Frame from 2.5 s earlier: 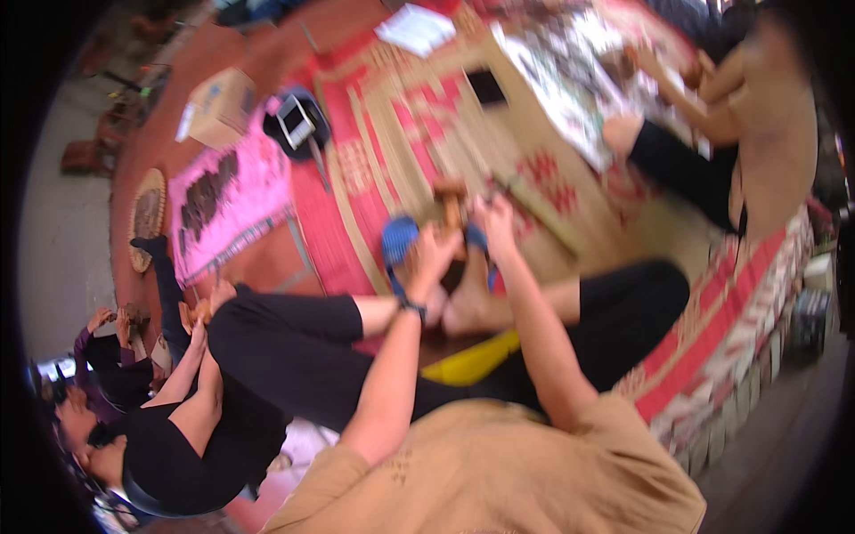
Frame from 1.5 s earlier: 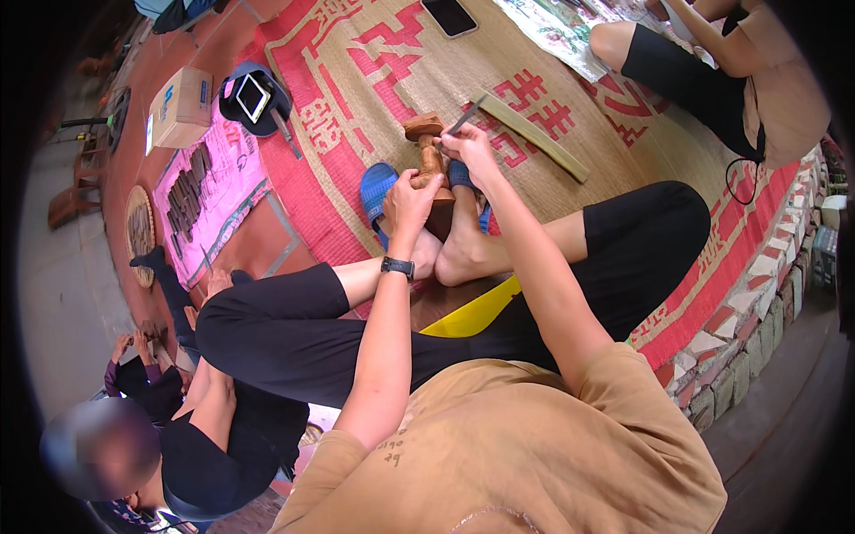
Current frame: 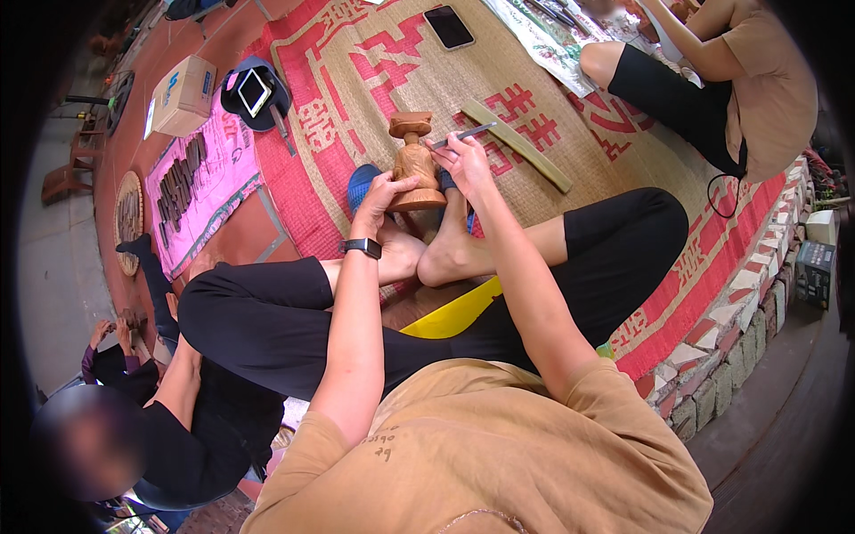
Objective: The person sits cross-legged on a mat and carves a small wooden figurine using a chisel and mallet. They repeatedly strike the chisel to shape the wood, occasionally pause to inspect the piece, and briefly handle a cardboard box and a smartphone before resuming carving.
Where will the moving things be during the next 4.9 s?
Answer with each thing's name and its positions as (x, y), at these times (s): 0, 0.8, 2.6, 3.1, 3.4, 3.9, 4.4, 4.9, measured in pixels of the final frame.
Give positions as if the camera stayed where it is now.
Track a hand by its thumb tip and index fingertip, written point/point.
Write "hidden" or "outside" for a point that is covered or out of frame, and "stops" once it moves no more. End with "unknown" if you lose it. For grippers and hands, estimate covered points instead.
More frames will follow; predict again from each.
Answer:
thin metal chisel: (466, 133) (460, 135) (395, 119) (395, 113) (394, 113) (381, 121) (396, 103) (388, 117)
left hand: (418, 177)/(415, 173) (423, 175)/(414, 160) (439, 179)/(422, 172) stops
right hand: (451, 136)/(449, 136) (443, 141)/(445, 137) (401, 142)/(407, 137) (400, 138)/(402, 134) (402, 138)/(404, 135) (398, 141)/(399, 137) (403, 130)/(405, 127) (399, 133)/(403, 129)

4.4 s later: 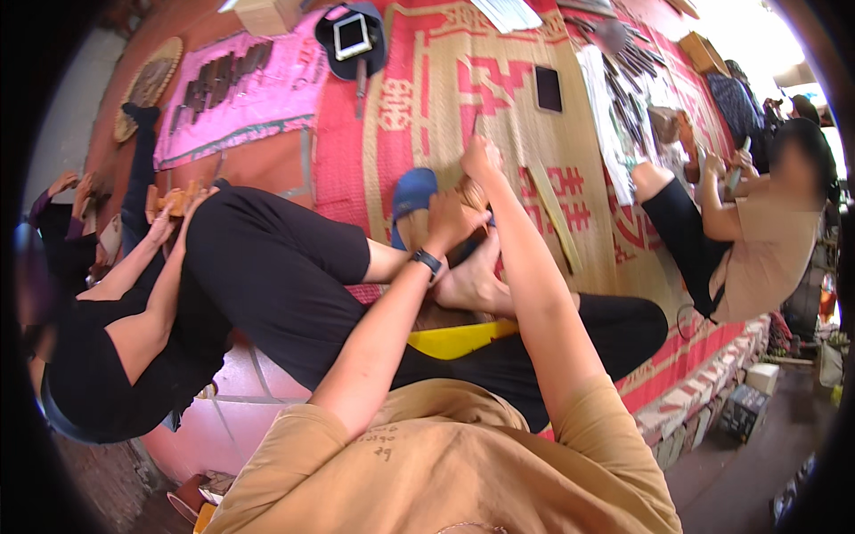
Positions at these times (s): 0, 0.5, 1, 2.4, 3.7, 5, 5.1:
thin metal chisel: (474, 127) (462, 135) (461, 136) (510, 174) (466, 141) (465, 140) (457, 144)
left hand: (487, 216)/(462, 202) (485, 215)/(457, 197) (486, 214)/(457, 197) (484, 214)/(450, 182) (475, 214)/(453, 185) (472, 214)/(436, 173) (473, 213)/(436, 172)
right hand: (468, 154)/(469, 152) (464, 155)/(467, 152) (462, 160)/(465, 155) (489, 184)/(491, 181) (463, 168)/(465, 162) (457, 165)/(461, 157) (455, 168)/(457, 161)

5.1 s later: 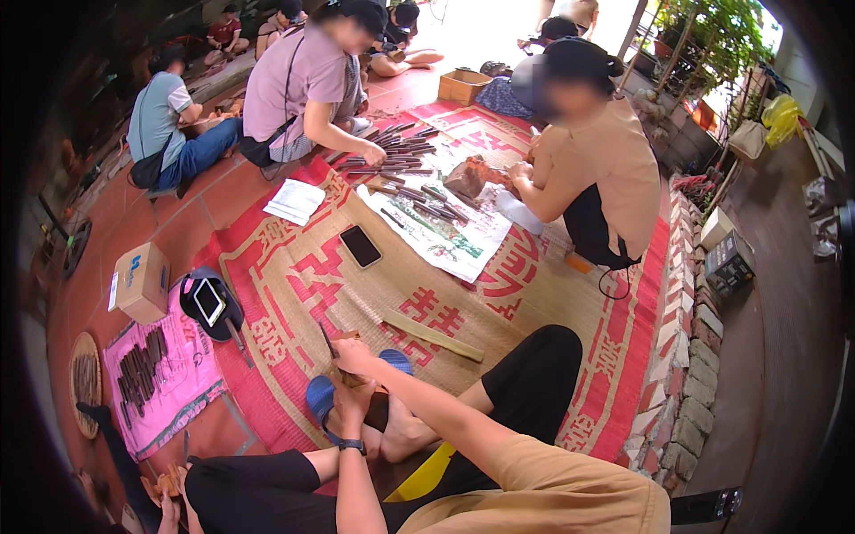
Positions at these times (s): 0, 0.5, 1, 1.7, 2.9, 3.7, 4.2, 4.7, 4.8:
thin metal chisel: (329, 342) (335, 342) (348, 330) hidden (376, 337) (358, 338) (357, 339) (364, 346) (366, 345)
left hand: (375, 382)/(330, 371) (379, 383)/(332, 371) (381, 379)/(332, 370) (378, 379)/(348, 370) (388, 386)/(338, 370) stops
right hand: (340, 360)/(338, 353) (342, 361)/(344, 351) (348, 350)/(349, 345) (383, 344)/(382, 340) (365, 360)/(365, 356) (353, 360)/(357, 356) (357, 359)/(360, 354) (361, 367)/(361, 362) (362, 368)/(362, 363)

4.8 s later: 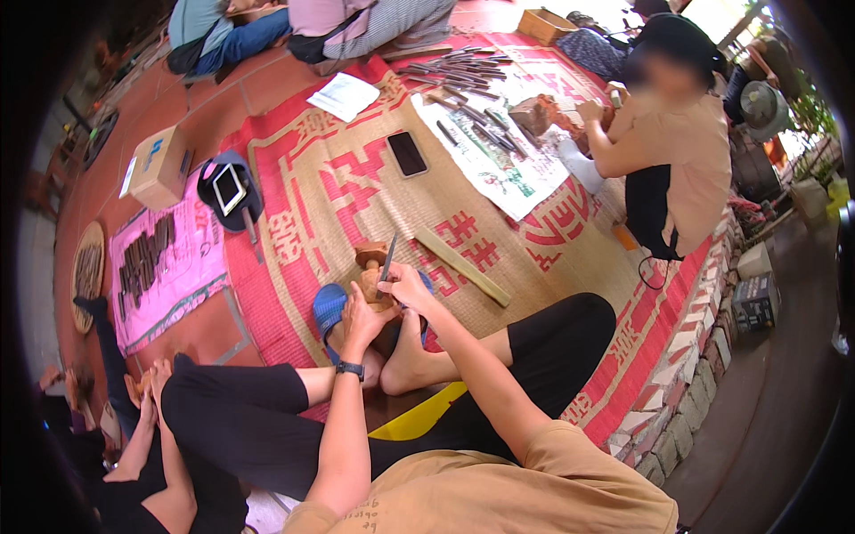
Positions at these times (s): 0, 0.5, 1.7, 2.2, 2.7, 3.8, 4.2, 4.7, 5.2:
thin metal chisel: (389, 260) (391, 260) (396, 256) (401, 261) (405, 259) (397, 254) (388, 254) (360, 262) (359, 246)
left hand: (398, 310)/(346, 284) (390, 310)/(343, 282) (385, 308)/(341, 281) (330, 278)/(315, 274) (330, 315)/(344, 314) (402, 317)/(350, 286) (403, 316)/(354, 285) (400, 315)/(365, 287) (402, 314)/(362, 283)
right hand: (379, 285)/(380, 280) (377, 282)/(377, 277) (376, 281)/(376, 276) (382, 275)/(383, 273) (385, 273)/(386, 271) (382, 275)/(384, 269) (374, 274)/(381, 268) (362, 287)/(370, 275) (359, 273)/(365, 261)

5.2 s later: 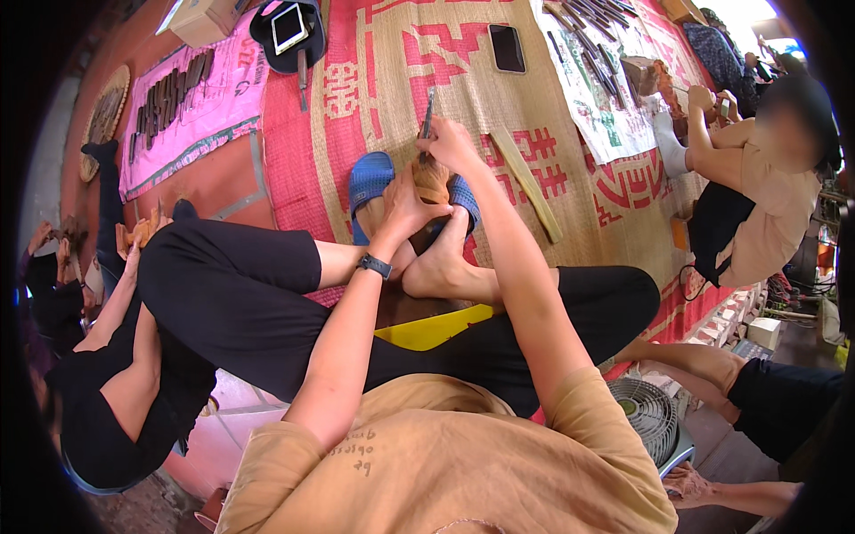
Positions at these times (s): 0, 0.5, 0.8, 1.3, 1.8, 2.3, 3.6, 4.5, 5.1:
thin metal chisel: (427, 120) (477, 126) (492, 168) (484, 170) (478, 166) (479, 165) (482, 168) (480, 164) (474, 161)
left hand: (451, 209)/(417, 160) (449, 208)/(407, 158) (449, 210)/(402, 158) (443, 210)/(401, 160) (445, 209)/(401, 159) (445, 209)/(400, 159) (443, 209)/(398, 158) (445, 208)/(399, 159) (436, 202)/(431, 161)
right hand: (418, 149)/(427, 138) (453, 130)/(457, 130) (469, 167)/(478, 165) (460, 164)/(463, 167) (455, 164)/(460, 164) (458, 162)/(462, 163) (460, 164)/(463, 163) (451, 170)/(454, 167) (453, 154)/(454, 157)

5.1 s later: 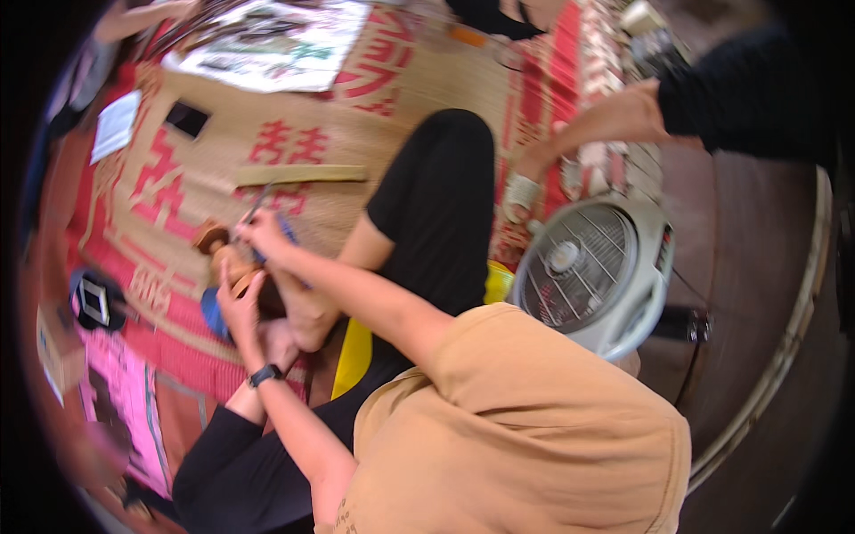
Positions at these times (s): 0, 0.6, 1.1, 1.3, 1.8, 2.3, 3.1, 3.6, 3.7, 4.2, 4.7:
thin metal chisel: (254, 210) (238, 221) (261, 204) (247, 217) (258, 221) (253, 205) (252, 206) (251, 209) (248, 210) (256, 201) (255, 188)
left hand: (260, 274)/(227, 256) (254, 273)/(210, 281) (270, 269)/(215, 276) (270, 270)/(215, 277) (275, 262)/(218, 271) (273, 258)/(219, 268) (273, 260)/(217, 272) (274, 260)/(218, 272) (273, 260)/(217, 271) (274, 260)/(217, 272) (157, 285)/(152, 288)
right hand: (238, 226)/(241, 227) (232, 256)/(232, 252) (246, 232)/(245, 228) (242, 243)/(240, 238) (255, 241)/(250, 236) (256, 227)/(253, 223) (248, 229)/(246, 227) (250, 232)/(245, 229) (247, 233)/(244, 230) (251, 227)/(250, 224) (248, 199)/(249, 203)

